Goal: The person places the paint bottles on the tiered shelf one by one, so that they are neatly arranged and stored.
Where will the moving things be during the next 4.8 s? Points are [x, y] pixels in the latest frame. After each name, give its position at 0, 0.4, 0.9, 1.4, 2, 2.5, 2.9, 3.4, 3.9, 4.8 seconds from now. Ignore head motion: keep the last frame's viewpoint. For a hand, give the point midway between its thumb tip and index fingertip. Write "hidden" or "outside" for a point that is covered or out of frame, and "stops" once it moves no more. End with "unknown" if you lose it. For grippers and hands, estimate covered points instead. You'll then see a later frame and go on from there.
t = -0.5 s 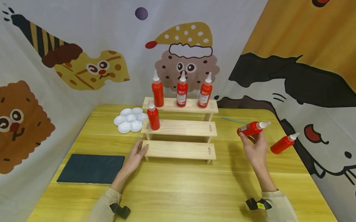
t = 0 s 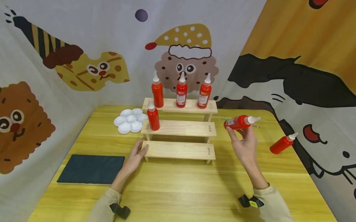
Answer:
red paint bottle with white nozzle: [240, 123] [224, 117] [200, 114] [184, 117] [180, 117] stops
right hand: [233, 123] [217, 119] [194, 117] [181, 121] [178, 122] [181, 122] [202, 122] [235, 122] [273, 122] [300, 137]

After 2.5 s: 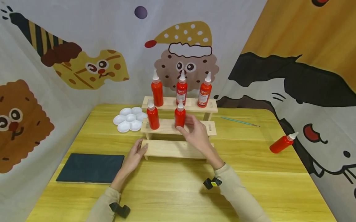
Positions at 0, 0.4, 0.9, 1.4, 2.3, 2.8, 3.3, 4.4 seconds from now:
red paint bottle with white nozzle: [283, 144] [283, 144] [283, 144] [283, 144] [283, 144] [284, 142] [282, 142] [283, 134]
right hand: [181, 121] [202, 121] [236, 122] [273, 121] [301, 136] [290, 140] [284, 145] [281, 132]

